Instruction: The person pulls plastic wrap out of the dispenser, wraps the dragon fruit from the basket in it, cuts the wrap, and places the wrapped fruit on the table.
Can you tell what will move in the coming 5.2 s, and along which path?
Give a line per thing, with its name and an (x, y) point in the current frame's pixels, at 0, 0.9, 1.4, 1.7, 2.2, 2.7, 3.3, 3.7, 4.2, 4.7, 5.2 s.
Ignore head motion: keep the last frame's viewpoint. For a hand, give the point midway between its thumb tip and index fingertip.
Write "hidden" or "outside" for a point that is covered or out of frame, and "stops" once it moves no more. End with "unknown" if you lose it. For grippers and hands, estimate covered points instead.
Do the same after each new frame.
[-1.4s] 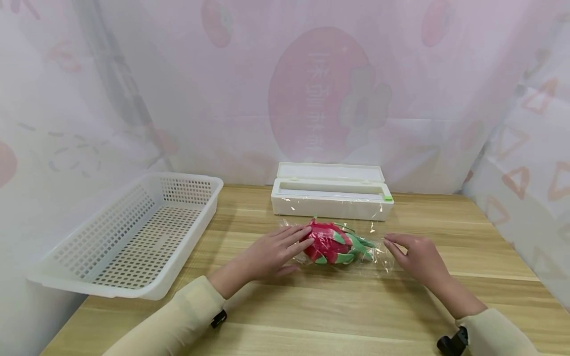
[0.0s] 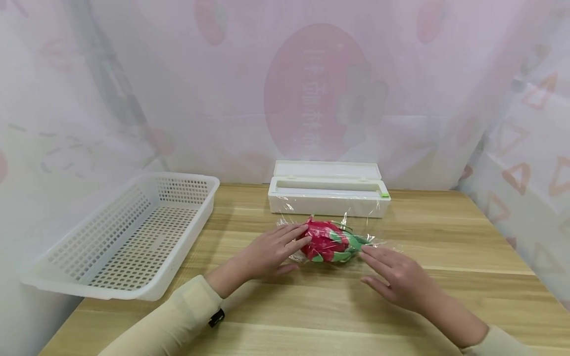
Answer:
red and green dragon fruit: (330, 242) (328, 241) (327, 237) stops
clear plastic wrap sheet: (331, 239) (329, 237) (328, 233) (328, 229) stops
left hand: (297, 253) (297, 252) (299, 244) (302, 240) (304, 233) (305, 230) (305, 228) (306, 228) (305, 230) (304, 233) (303, 235)
right hand: (353, 266) (342, 253) (338, 245) (335, 242) (330, 235) (328, 233) (330, 232) (330, 232) (330, 235) (332, 237) (333, 240)

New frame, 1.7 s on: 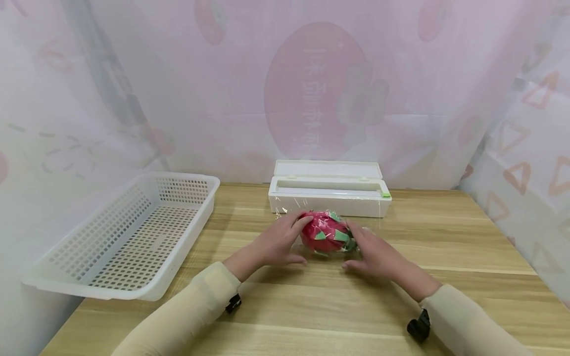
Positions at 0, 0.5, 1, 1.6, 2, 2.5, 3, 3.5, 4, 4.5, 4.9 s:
left hand: (303, 240) (305, 233) (306, 230) (306, 228) (306, 228) (305, 230) (305, 233) stops
right hand: (336, 242) (331, 235) (329, 233) (330, 231) (331, 232) (331, 235) (332, 237) (333, 240) (333, 241) (334, 246) (334, 247)

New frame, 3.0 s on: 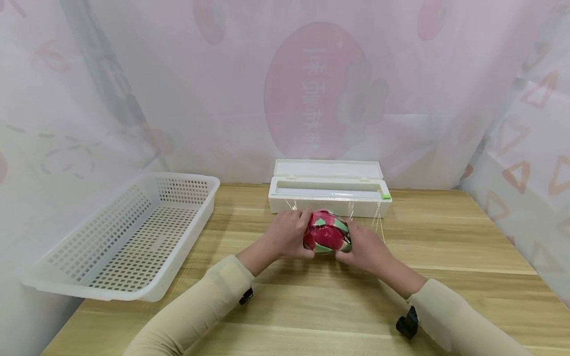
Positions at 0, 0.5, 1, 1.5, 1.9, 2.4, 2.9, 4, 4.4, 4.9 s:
left hand: (305, 233) (303, 235) (304, 236) (304, 236) (304, 237) (308, 235) (310, 230) (316, 221) stops

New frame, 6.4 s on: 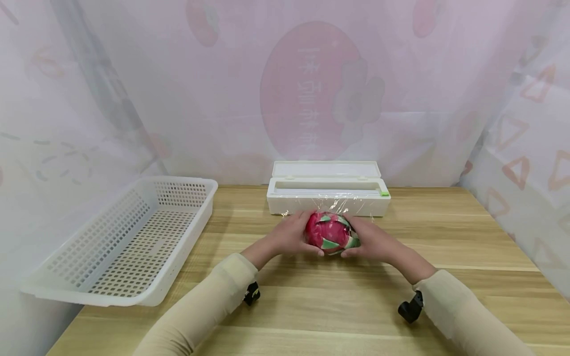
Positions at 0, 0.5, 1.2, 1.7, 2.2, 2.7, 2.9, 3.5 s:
left hand: (313, 230) (312, 231) (316, 214) (336, 198) (361, 195) (369, 192) stops
right hand: (332, 233) (332, 233) (352, 218) (368, 196) stops

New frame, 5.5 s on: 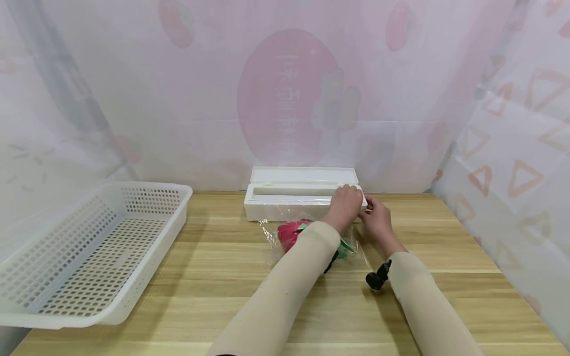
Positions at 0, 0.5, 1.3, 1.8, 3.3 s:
left hand: (348, 200) (347, 199) (329, 198) (320, 198) (300, 199)

